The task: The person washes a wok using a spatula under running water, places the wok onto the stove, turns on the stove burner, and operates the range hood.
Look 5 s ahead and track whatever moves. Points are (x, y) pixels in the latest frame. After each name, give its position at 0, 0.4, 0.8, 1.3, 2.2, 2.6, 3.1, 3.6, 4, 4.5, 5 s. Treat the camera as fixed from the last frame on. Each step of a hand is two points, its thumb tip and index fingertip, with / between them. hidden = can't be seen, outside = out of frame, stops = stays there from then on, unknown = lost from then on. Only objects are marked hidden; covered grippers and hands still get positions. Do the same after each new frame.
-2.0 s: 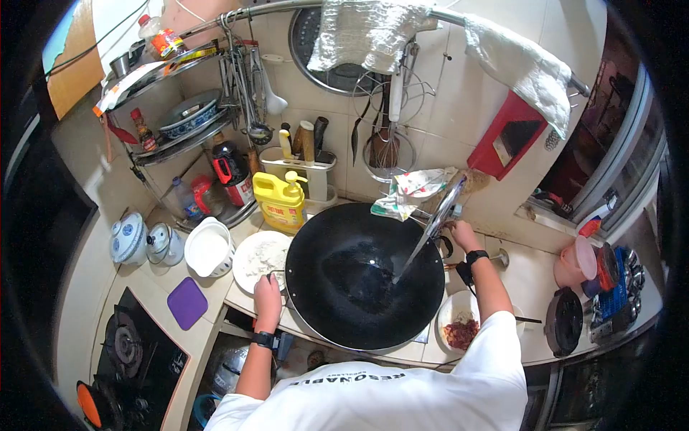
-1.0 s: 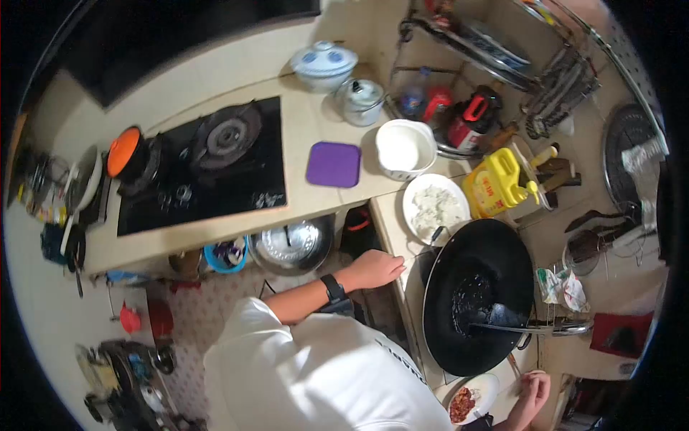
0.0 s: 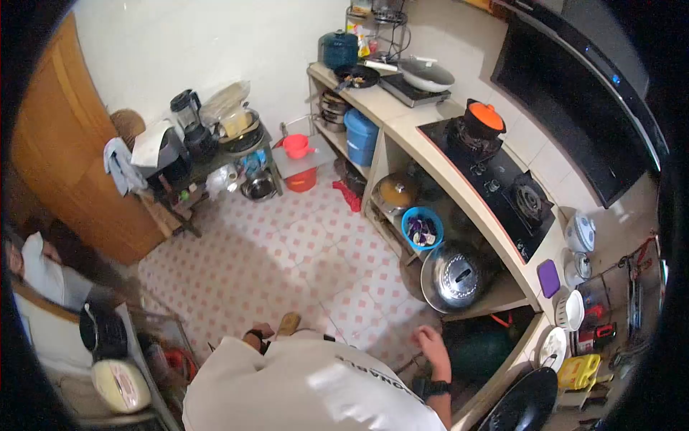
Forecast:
long metal spatula: hidden (352, 84) (352, 84) (352, 84) (352, 84) (354, 79) (350, 70) (336, 225) (355, 285) (483, 403) outside
left hand: (274, 333)/(268, 333) (251, 300)/(248, 298) (245, 299)/(245, 297) (246, 273)/(245, 274) (256, 191)/(255, 196) (262, 167)/(262, 172) (281, 159)/(282, 161) (329, 182)/(330, 184) (348, 233)/(349, 235) (401, 284)/(401, 285) (429, 304)/(424, 300)
right hand: (417, 332)/(414, 336) (380, 384)/(383, 385) (371, 360)/(372, 363) (374, 299)/(370, 299) (352, 91)/(360, 93) (350, 82)/(357, 87) (326, 83)/(319, 90) (323, 223)/(311, 220) (323, 283)/(320, 282) (431, 401)/(439, 414) outside

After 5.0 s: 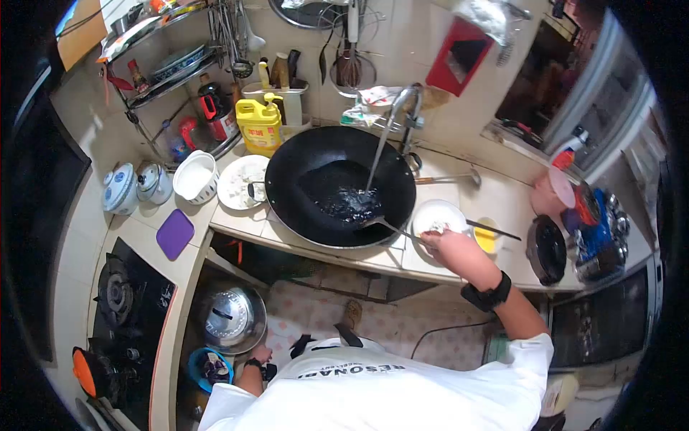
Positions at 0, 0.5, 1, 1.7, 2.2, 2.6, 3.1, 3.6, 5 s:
long metal spatula: (401, 232) (382, 211) (368, 211) (375, 207) (341, 179) (330, 192) (344, 203) (341, 203) (355, 193)
left hand: (271, 348)/(271, 352) (246, 233)/(245, 224) (253, 178)/(255, 170) (254, 181)/(257, 174) (252, 181)/(254, 170) (253, 182)/(255, 170) (253, 181)/(257, 173) (253, 180)/(257, 174) (255, 181)/(260, 179)
right hand: (434, 249)/(427, 242) (434, 230)/(414, 219) (418, 237)/(401, 223) (415, 242)/(405, 224) (362, 209)/(359, 196) (352, 218)/(348, 205) (372, 234)/(366, 220) (372, 230)/(365, 219) (381, 174)/(384, 194)

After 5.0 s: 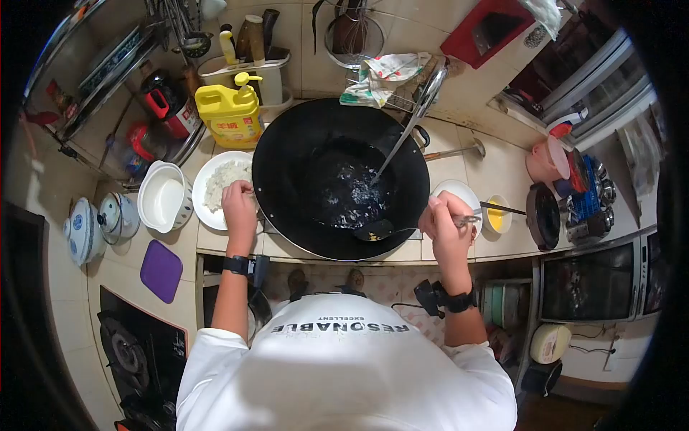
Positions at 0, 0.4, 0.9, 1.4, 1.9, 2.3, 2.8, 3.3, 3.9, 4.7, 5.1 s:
long metal spatula: (407, 228) (383, 207) (400, 203) (394, 223) (343, 199) (377, 217) (392, 186) (337, 181) (414, 218) (353, 176) (343, 182)
right hand: (431, 197)/(436, 223) (396, 183)/(401, 204) (415, 167)/(422, 191) (438, 180)/(446, 203) (385, 180)/(384, 200) (415, 191)/(418, 212) (405, 191)/(406, 191) (348, 191)/(343, 185) (436, 212)/(430, 215) (366, 178)/(362, 179) (353, 188)/(353, 185)

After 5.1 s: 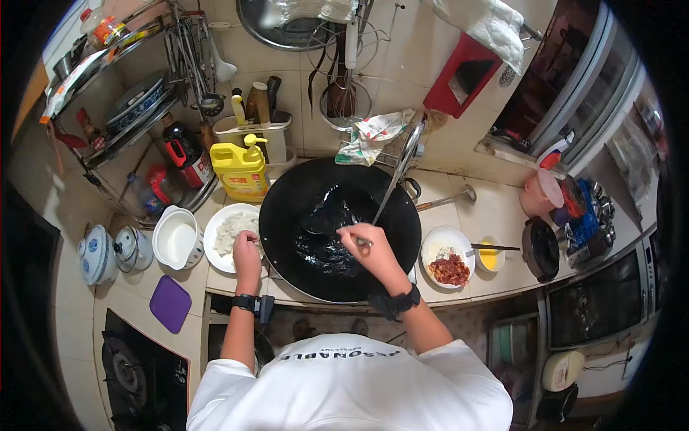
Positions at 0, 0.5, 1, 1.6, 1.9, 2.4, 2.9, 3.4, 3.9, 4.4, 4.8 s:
long metal spatula: (335, 232) (336, 263) (327, 225) (349, 264) (388, 253) (353, 227) (341, 219) (356, 260) (359, 260) (336, 224) (342, 245)
right hand: (343, 237)/(344, 234) (346, 277)/(343, 269) (334, 236)/(332, 233) (364, 268)/(360, 266) (396, 267)/(392, 260) (362, 236)/(361, 234) (351, 223)/(347, 225) (373, 263)/(371, 272) (360, 272)/(380, 278) (335, 233)/(350, 239) (339, 244)/(355, 252)

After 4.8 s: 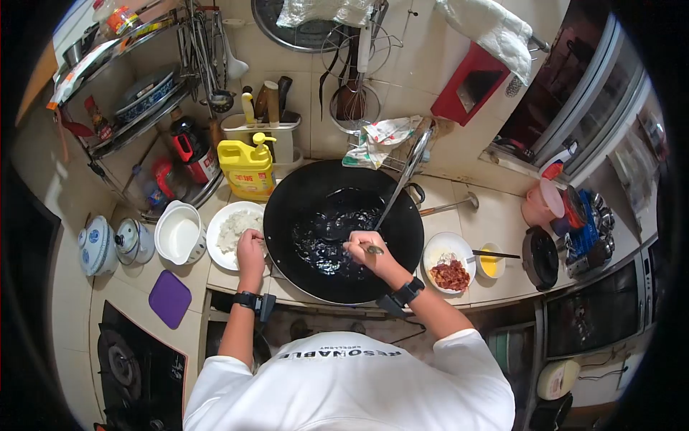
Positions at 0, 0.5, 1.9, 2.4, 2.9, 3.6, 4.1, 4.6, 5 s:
large black wok: (343, 232) (343, 231) (345, 232) (343, 231) (343, 230) (344, 232) (345, 232) (335, 244) (339, 242)
long metal spatula: (347, 247) (365, 266) (387, 229) (383, 263) (335, 225) (376, 243) (384, 260) (384, 271) (399, 269)
left hand: (252, 240)/(259, 239) (254, 241)/(259, 240) (253, 240)/(258, 240) (253, 241)/(258, 240) (253, 241)/(259, 240) (254, 241)/(258, 237) (252, 242)/(257, 249) (238, 259)/(246, 269) (259, 258)/(268, 266)
right hand: (344, 246)/(359, 254) (373, 270)/(393, 277) (391, 233)/(405, 233) (404, 267)/(423, 269) (334, 234)/(348, 241) (382, 248)/(396, 246) (381, 271)/(400, 274) (387, 279)/(405, 281) (392, 279)/(411, 283)

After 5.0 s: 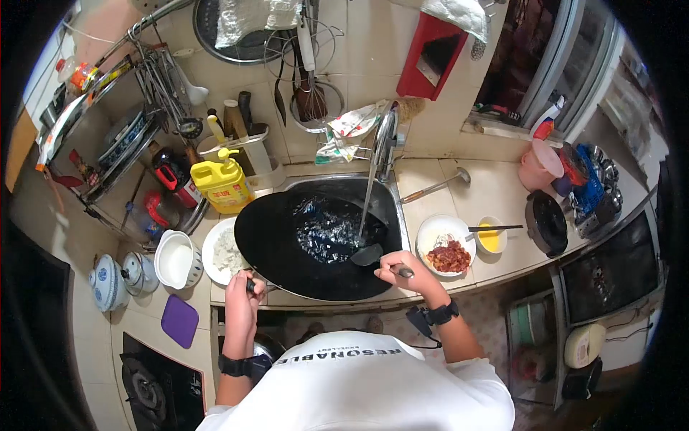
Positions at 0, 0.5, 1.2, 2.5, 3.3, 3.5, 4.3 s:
long metal spatula: (382, 262) (365, 265) (353, 240) (346, 236) (343, 234) (340, 237) (344, 232)
left hand: (241, 271)/(250, 277) (244, 285)/(251, 283) stops
right hand: (376, 273)/(397, 274) (374, 258)/(396, 269) (356, 235)/(374, 244) (342, 224)/(357, 237) (339, 222)/(355, 234) (336, 226)/(353, 237) (342, 215)/(359, 225)

